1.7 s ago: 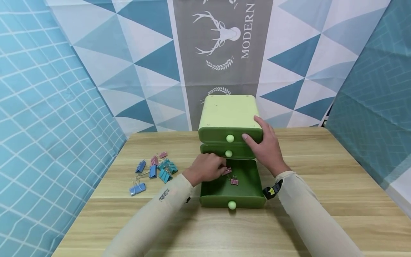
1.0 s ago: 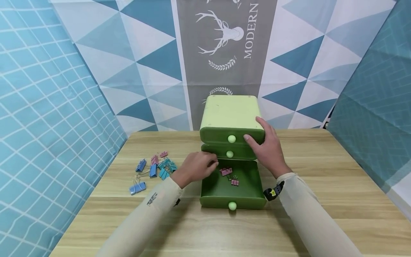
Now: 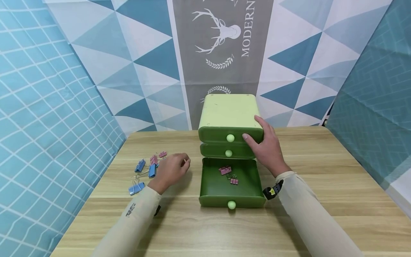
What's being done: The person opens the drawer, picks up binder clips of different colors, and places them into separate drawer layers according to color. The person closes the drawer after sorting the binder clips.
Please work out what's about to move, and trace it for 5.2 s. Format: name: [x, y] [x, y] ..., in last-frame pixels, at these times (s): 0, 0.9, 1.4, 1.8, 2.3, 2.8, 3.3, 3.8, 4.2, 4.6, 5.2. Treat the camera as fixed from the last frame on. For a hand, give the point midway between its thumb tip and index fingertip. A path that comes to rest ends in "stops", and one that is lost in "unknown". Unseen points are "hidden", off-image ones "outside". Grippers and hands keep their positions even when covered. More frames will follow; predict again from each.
small pink binder clip: [162, 154] hidden hidden hidden [165, 155] [166, 151] [168, 148] [174, 149] [178, 152] [186, 155] [195, 161]
left hand: [185, 163] [161, 153] [160, 153] [160, 154] [157, 152] [157, 149] [160, 145] [165, 146] [170, 149] [178, 153] [187, 158]

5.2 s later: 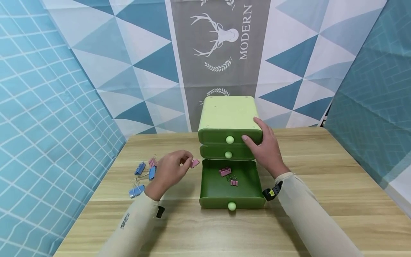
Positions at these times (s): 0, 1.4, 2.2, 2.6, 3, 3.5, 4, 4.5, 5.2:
small pink binder clip: [195, 163] [225, 183] [232, 186] stops
left hand: [187, 159] [221, 179] [228, 184] [228, 185] [226, 184] [216, 177] [201, 172] [175, 167] [154, 155]

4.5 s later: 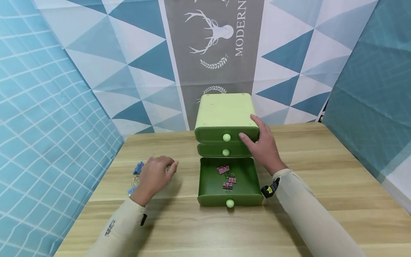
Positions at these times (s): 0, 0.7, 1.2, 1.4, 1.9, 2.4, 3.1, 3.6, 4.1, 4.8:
large pink binder clip: hidden hidden hidden hidden hidden [156, 162] [160, 159] [168, 156] [181, 161] [201, 170]
left hand: [172, 165] [151, 154] [148, 156] [148, 157] [148, 156] [147, 157] [153, 152] [159, 154] [171, 157] [192, 166]

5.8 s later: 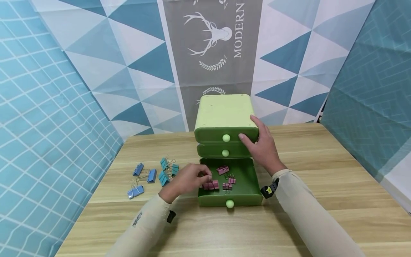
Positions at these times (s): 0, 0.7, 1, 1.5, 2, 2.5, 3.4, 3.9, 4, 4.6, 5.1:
green bottom drawer: [229, 184] [229, 184] [229, 184] [229, 184] [229, 184] [229, 184] [227, 183] [228, 179] [228, 178] [227, 173] [227, 168]
left hand: [207, 180] [209, 179] [211, 183] [215, 199] [220, 208] [224, 211] [226, 208] [228, 200] [228, 197] [227, 183] [226, 175]

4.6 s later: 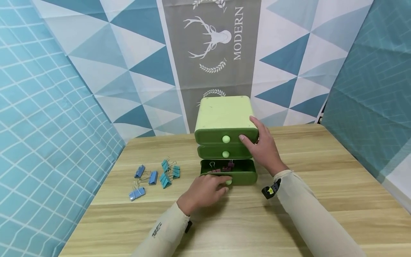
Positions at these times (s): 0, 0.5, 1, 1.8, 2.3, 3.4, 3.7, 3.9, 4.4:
green middle drawer: [225, 151] [225, 151] [225, 151] [225, 151] [225, 152] [226, 162] [227, 168] [228, 170] [227, 174]
left hand: [227, 184] [226, 176] [226, 174] [221, 160] [225, 156] [225, 177] [226, 187] [227, 194] [228, 204]

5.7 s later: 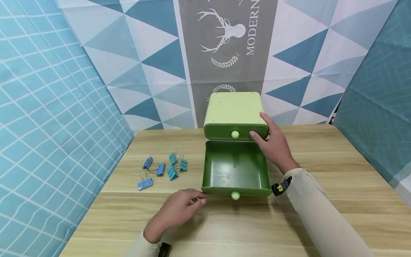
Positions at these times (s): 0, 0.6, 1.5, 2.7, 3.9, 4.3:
large teal binder clip: [173, 173] [173, 173] [172, 172] [175, 179] [177, 187] [178, 187]
left hand: [203, 202] [184, 187] [170, 169] [172, 173] [174, 173] [173, 176]

